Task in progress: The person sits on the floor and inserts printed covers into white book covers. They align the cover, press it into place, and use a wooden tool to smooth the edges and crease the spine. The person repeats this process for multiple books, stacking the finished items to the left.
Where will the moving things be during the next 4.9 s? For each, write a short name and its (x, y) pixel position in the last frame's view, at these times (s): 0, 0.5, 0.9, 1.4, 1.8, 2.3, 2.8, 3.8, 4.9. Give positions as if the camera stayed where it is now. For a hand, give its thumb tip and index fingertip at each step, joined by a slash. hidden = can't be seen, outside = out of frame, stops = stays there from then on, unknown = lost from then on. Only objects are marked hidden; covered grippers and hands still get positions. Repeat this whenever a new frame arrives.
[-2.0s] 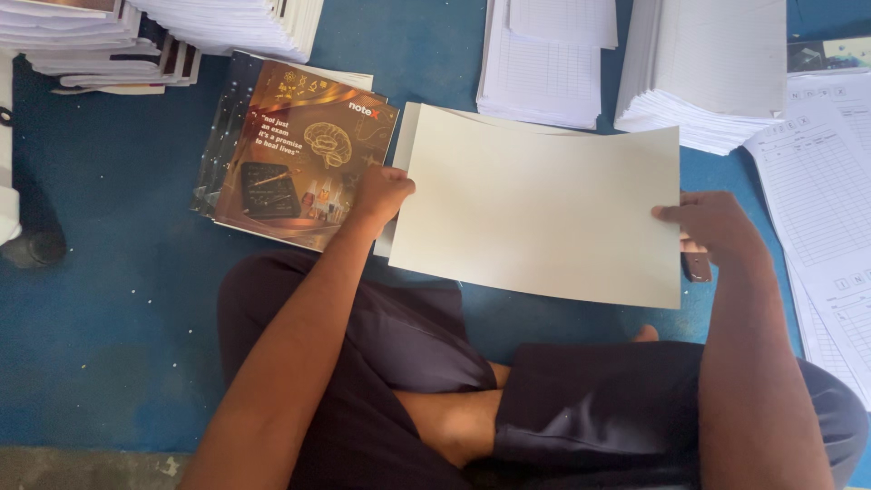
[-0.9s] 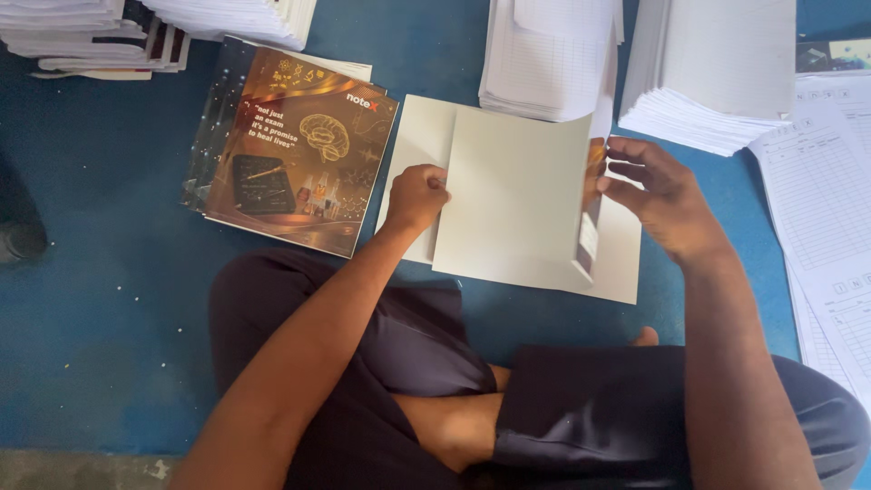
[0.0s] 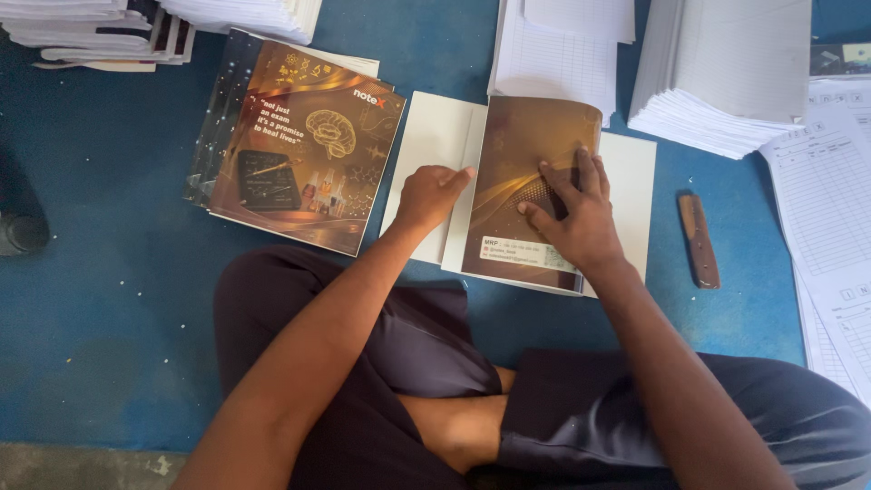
left hand: (473, 174)/(459, 185) (475, 188)/(447, 201) (469, 193)/(456, 185) (467, 198)/(456, 187) (467, 198)/(458, 191) (465, 197)/(459, 182) (462, 187)/(470, 165) (494, 216)/(476, 169) (494, 217)/(504, 181)
right hand: (521, 212)/(542, 166) (544, 206)/(557, 157) (537, 210)/(550, 166) (530, 211)/(545, 168) (528, 210)/(544, 169) (526, 211)/(542, 170) (521, 213)/(538, 172) (505, 213)/(542, 170) (690, 237)/(699, 222)

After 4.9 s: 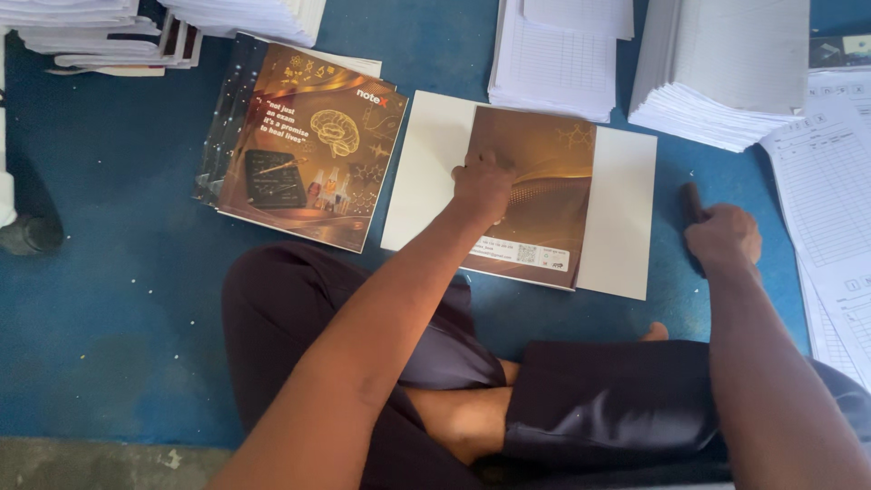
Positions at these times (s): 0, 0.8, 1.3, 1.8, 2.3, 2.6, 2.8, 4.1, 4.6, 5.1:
flat wooden creasing tool: (698, 225) (582, 219) (589, 200) (605, 162) (609, 144) (598, 158) (592, 177) (576, 276) (574, 286) (624, 237)
left hand: (498, 214)/(508, 179) (507, 206)/(509, 176) (501, 232)/(513, 172) stops
right hand: (693, 231)/(702, 216) (579, 233)/(567, 200) (584, 215)/(577, 183) (594, 172)/(601, 139) (598, 155)/(612, 123) (593, 167)/(588, 139) (592, 184)/(580, 162) (573, 273)/(554, 265) (567, 279)/(555, 272) (620, 243)/(618, 232)

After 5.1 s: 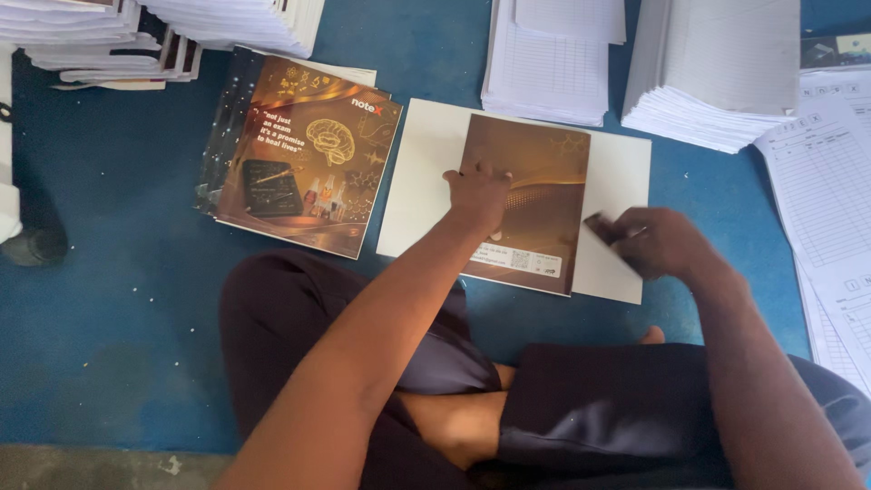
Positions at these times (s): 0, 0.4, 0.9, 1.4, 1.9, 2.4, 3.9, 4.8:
brown printed notebook cover with white inside: (520, 204) (520, 204) (521, 204) (525, 201) (510, 181) (493, 119) (317, 149) (310, 152)
flat wooden creasing tool: (619, 242) (689, 229) stops
left hand: (493, 234)/(504, 182) (493, 238)/(506, 176) (492, 238)/(507, 176) (502, 223)/(515, 177) (581, 223)/(550, 153) (501, 176)/(485, 126) (281, 161)/(267, 132) (398, 188)/(393, 184)
right hand: (616, 248)/(615, 236) (682, 220)/(692, 201) (603, 207)/(609, 212) (574, 207)/(574, 217) (581, 173)/(567, 188) (572, 188)/(561, 210) (590, 225)/(643, 225) (608, 217)/(642, 231)

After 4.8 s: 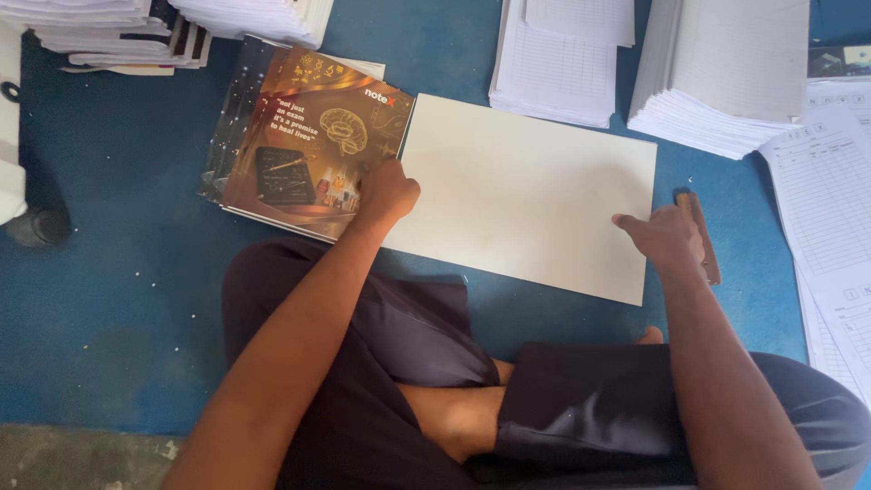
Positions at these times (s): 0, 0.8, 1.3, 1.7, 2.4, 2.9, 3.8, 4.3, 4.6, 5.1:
brown printed notebook cover with white inside: (520, 197) (528, 198) (543, 189) (565, 201) (537, 196) (527, 184) (521, 196) stops
left hand: (405, 184)/(399, 180) (415, 176)/(403, 167) (409, 164)/(395, 160) (424, 182)/(433, 168) (438, 188)/(450, 162) (452, 190)/(454, 172) (464, 195)/(459, 179) (465, 195)/(460, 180) (462, 194)/(462, 182) (455, 189)/(462, 180)
right hand: (614, 220)/(648, 235) (636, 210)/(656, 209) (672, 189)/(671, 189) (695, 169)/(679, 177) (599, 194)/(596, 169) (548, 205)/(568, 164) (526, 213)/(548, 175) (522, 216)/(547, 176) stops

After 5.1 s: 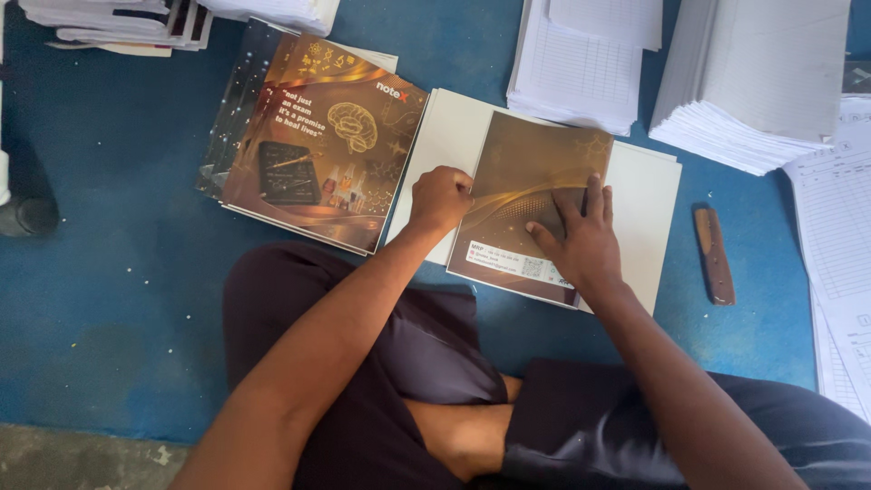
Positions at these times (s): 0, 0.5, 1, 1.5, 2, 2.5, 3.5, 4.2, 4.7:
flat wooden creasing tool: (714, 256) (714, 256) (714, 256) (714, 256) (714, 256) (714, 260) (614, 222) (625, 176) (626, 172)
left hand: (465, 194)/(472, 185) (467, 191)/(476, 170) (472, 190)/(479, 177) (476, 191)/(479, 184) (502, 235)/(489, 194) (501, 233)/(494, 203) (511, 203)/(519, 186) (506, 219)/(518, 187) (511, 197)/(514, 185)
right hand: (531, 230)/(556, 190) (529, 228)/(555, 192) (528, 226)/(557, 184) (533, 227)/(559, 188) (674, 230)/(688, 206) (711, 260)/(722, 250) (605, 225)/(605, 196) (618, 180)/(627, 155) (619, 178)/(630, 154)

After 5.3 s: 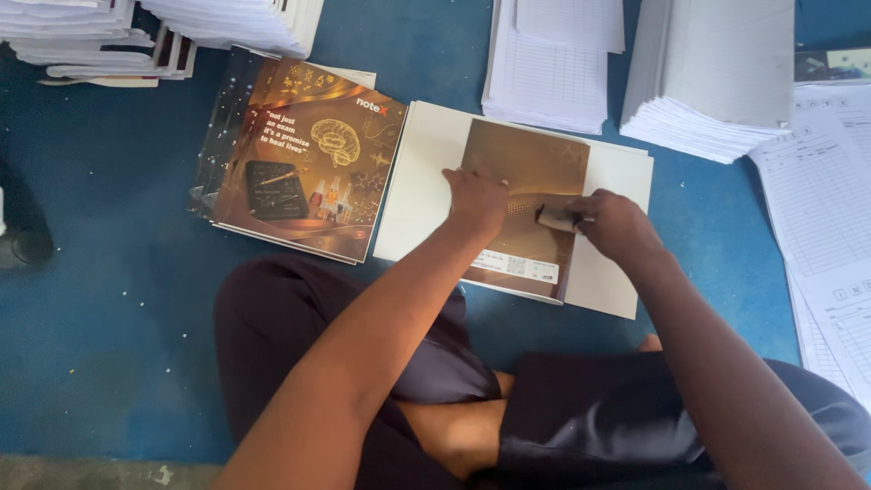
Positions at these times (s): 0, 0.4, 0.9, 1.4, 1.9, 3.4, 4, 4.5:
brown printed notebook cover with white inside: (519, 210) (518, 211) (517, 209) (517, 212) (519, 208) (518, 189) (503, 150) (428, 137)
flat wooden creasing tool: (578, 222) (571, 262) (566, 290) (609, 275) (669, 252) (685, 253) stops
left hand: (493, 199)/(495, 185) (491, 207)/(497, 184) (489, 206)/(495, 184) (490, 203)/(498, 183) (490, 207)/(501, 182) (577, 221)/(541, 187) (526, 190)/(507, 188) (392, 142)/(384, 138)
right hand: (580, 226)/(569, 206) (570, 265)/(562, 249) (564, 290)/(551, 267) (605, 274)/(607, 258) (669, 244)/(680, 232) (576, 193)/(569, 205) (614, 171)/(559, 199) (584, 209)/(587, 225)

